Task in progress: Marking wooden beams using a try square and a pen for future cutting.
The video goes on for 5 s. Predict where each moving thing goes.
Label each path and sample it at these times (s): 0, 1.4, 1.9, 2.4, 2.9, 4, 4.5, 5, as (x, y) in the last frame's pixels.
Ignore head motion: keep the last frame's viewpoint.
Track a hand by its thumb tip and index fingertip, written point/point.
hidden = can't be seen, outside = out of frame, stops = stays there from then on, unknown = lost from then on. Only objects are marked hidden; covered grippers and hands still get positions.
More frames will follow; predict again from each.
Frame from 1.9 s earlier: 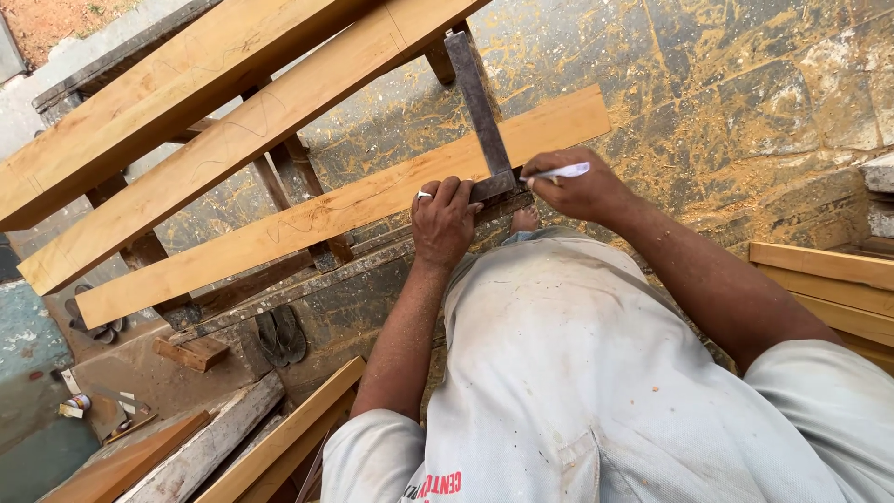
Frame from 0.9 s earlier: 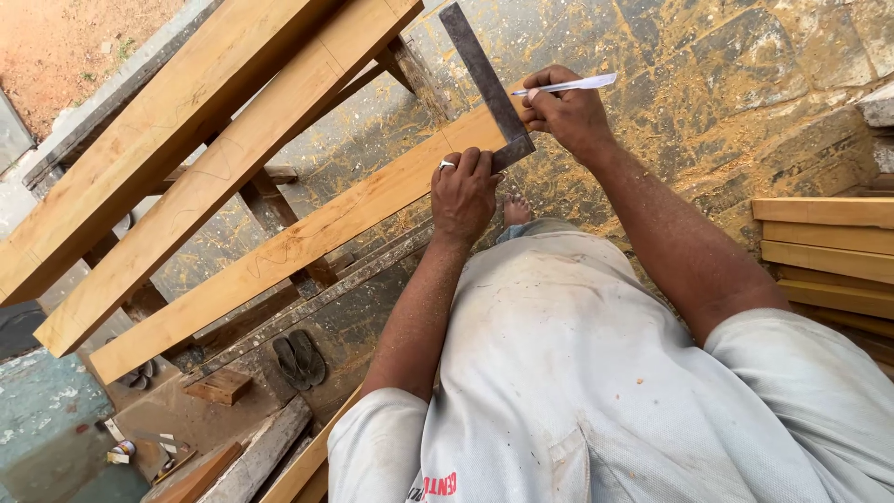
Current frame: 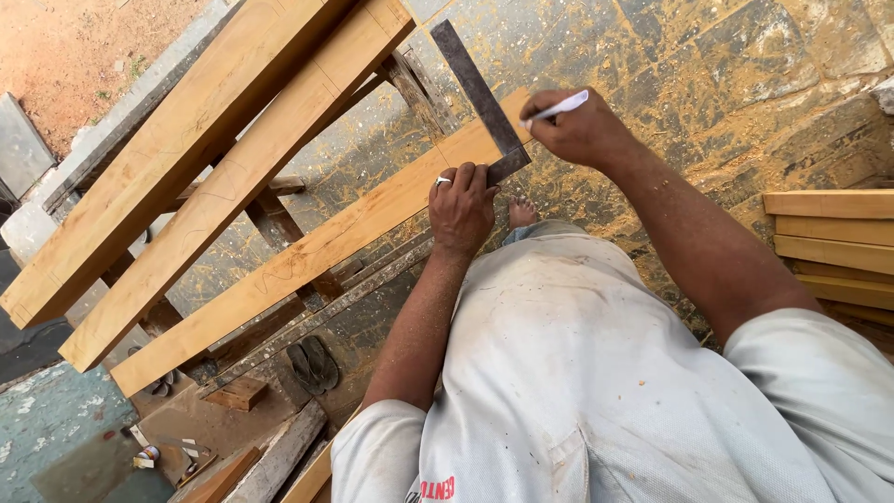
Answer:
metal try square: (489, 115) (501, 115) (503, 115) (500, 116) (379, 195) (430, 157) (432, 152) (434, 151)
white pen: (557, 108) (571, 114) (566, 119) (599, 119) (547, 115) (562, 117) (524, 158) (503, 183)
long wooden plank: (330, 243) (330, 243) (330, 243) (330, 243) (331, 260) (347, 259) stops
left hand: (497, 192)/(481, 169) (509, 192)/(493, 172) (511, 194)/(493, 174) (508, 195)/(492, 175) (408, 267)/(391, 250) (443, 228)/(425, 208) stops
right hand: (528, 125)/(523, 120) (546, 135)/(547, 133) (546, 137)/(545, 135) (558, 130)/(556, 125) (525, 126)/(527, 105) (541, 139)/(544, 102) (488, 157)/(484, 142) (479, 186)/(475, 179)

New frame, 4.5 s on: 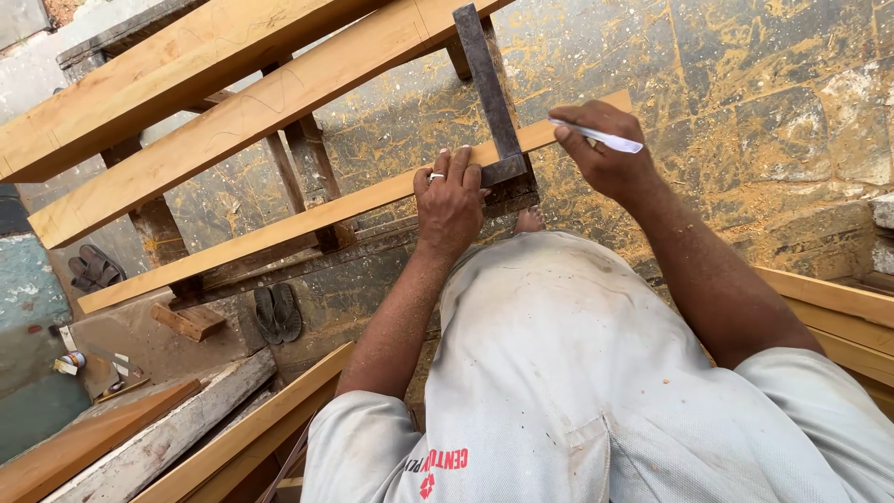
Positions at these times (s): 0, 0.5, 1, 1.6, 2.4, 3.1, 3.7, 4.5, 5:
metal try square: (494, 109) (497, 108) (495, 105) (556, 87) (562, 87) (425, 137) (256, 312) (267, 282) (264, 274)
white pen: (598, 136) (567, 158) (637, 102) (643, 102) (634, 114) (643, 79) (412, 176) (324, 307) (324, 306)
long wooden plank: (358, 203) (358, 203) (358, 203) (358, 203) (358, 203) (382, 168) (403, 176) (367, 247) (371, 223)
left hand: (483, 189)/(471, 165) (484, 188)/(471, 165) (489, 187)/(478, 164) (546, 170)/(537, 142) (551, 167)/(540, 142) (444, 219)/(434, 192) (311, 345)/(310, 328) (328, 319)/(323, 310) (314, 295)/(308, 287)
right hand: (563, 125)/(560, 110) (542, 153)/(537, 146) (599, 107)/(593, 101) (610, 101)/(605, 94) (610, 116)/(605, 107) (624, 85)/(620, 49) (424, 210)/(396, 167) (333, 312)/(309, 311) (334, 309)/(309, 311)

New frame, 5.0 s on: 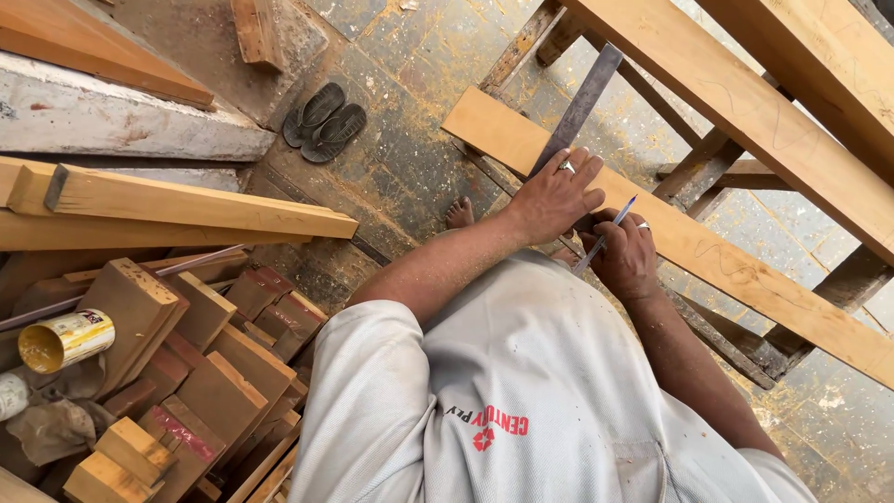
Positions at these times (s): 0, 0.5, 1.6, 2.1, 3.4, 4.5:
metal try square: (570, 126) (560, 128) (574, 98) (551, 121) (549, 96) (517, 121)
white pen: (605, 233) (615, 222) (548, 148) (583, 126) (548, 113) (529, 65)
left hand: (584, 204)/(587, 192) (598, 221)/(598, 193) (583, 201)/(592, 193) (572, 198)/(573, 196) (566, 192)/(566, 196) (542, 194)/(550, 191)
right hand: (583, 236)/(602, 225) (587, 229)/(611, 210) (527, 151)/(531, 151) (545, 143)/(558, 138) (521, 136)/(529, 127) (505, 98)/(511, 96)

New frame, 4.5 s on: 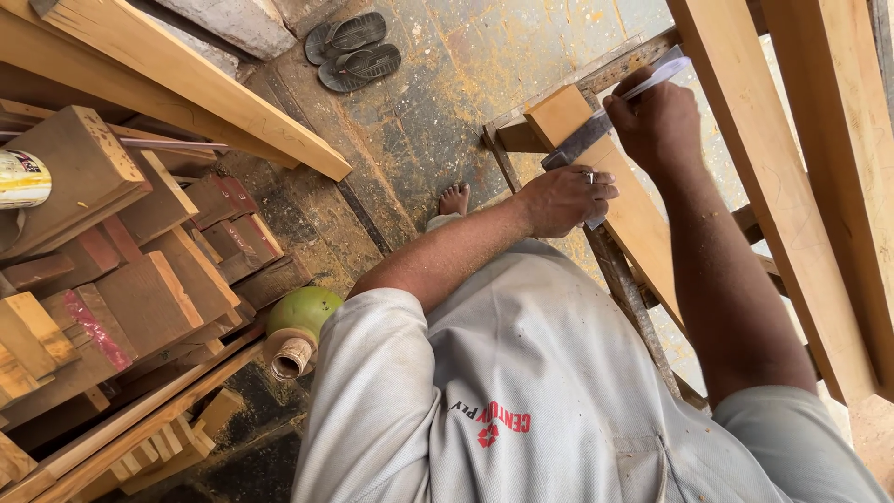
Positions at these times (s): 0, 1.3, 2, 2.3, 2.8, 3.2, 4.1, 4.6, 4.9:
metal try square: (594, 129) (576, 125) (636, 160) (639, 142) (625, 140) (625, 132) (630, 128) (633, 123) (602, 108)
white pen: (647, 82) (609, 103) (717, 333) (738, 317) (737, 324) (759, 274) (648, 121) (610, 165) (679, 134)
long wooden plank: (657, 258) (657, 258) (675, 287) (677, 276) (680, 283) (669, 268) stops
left hand: (584, 211)/(592, 211) (576, 204)/(587, 195) (633, 253)/(643, 238) (643, 239)/(641, 237) (620, 227)/(617, 218) (618, 223)/(627, 215) (620, 228)/(631, 219) (627, 224)/(637, 213) (601, 197)/(602, 194)
right hand: (606, 103)/(611, 104) (574, 118)/(580, 112) (680, 338)/(722, 306) (688, 325)/(728, 312) (695, 321)/(733, 311) (736, 240)/(747, 219) (605, 136)/(610, 139) (580, 171)/(584, 168) (624, 135)/(641, 135)

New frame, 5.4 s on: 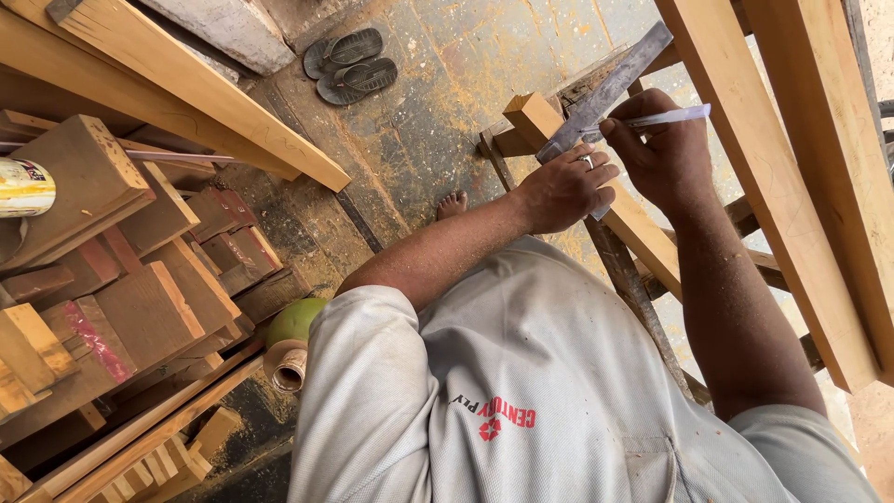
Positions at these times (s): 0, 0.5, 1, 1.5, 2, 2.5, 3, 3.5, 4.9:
metal try square: (592, 109) (590, 105) (582, 105) (583, 102) (629, 117) (751, 265) (750, 273) (741, 264) (664, 377)
white pen: (654, 119) (627, 104) (609, 89) (607, 82) (722, 164) (736, 299) (701, 351) (718, 374) (619, 415)
long wooden plank: (666, 261) (666, 261) (666, 261) (666, 261) (666, 261) (666, 261) (620, 218) (639, 156) (629, 193)
left hand: (600, 196)/(596, 190) (591, 194)/(599, 189) (587, 194)/(598, 188) (580, 195)/(596, 189) (639, 222)/(651, 199) (660, 297)/(679, 280) (664, 309)/(687, 280) (657, 278)/(687, 262) (632, 198)/(663, 145)
right hand: (604, 123)/(619, 122) (589, 116)/(599, 115) (569, 108)/(577, 109) (569, 104)/(579, 103) (689, 152)/(689, 147) (741, 291)/(752, 290) (675, 330)/(695, 342) (693, 353)/(720, 360) (618, 397)/(625, 412)

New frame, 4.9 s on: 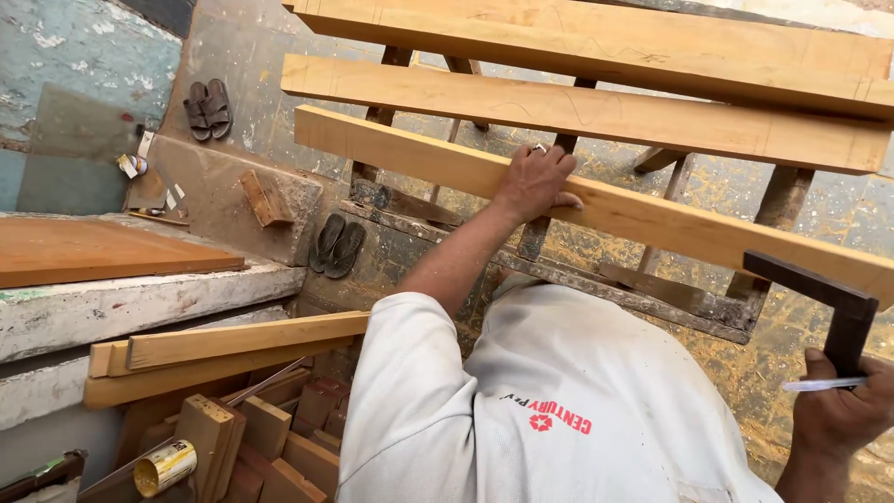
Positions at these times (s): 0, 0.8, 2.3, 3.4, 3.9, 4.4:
metal try square: (838, 300) (831, 312) (838, 340) (798, 354) (827, 328) (822, 330)
white pen: (831, 383) (842, 390) (846, 419) (813, 437) (839, 409) (823, 407)
long wooden plank: (594, 204) (575, 132) (612, 151) hidden hidden hidden
long wooden plank: (594, 31) (594, 31) (720, 108) (750, 123) stops
long wooden plank: (598, 66) (598, 66) (598, 66) (577, 31) (627, 63) (617, 108)
left hand: (577, 219)/(560, 170) (548, 169)/(554, 99) (568, 142)/(574, 96) (545, 79)/(550, 8) (603, 113)/(633, 12) (590, 139)/(621, 62)
right hand: (808, 363)/(835, 374) (796, 354)/(820, 378) (802, 386)/(820, 407) (776, 404)/(793, 428) (797, 379)/(814, 399) (785, 376)/(807, 391)

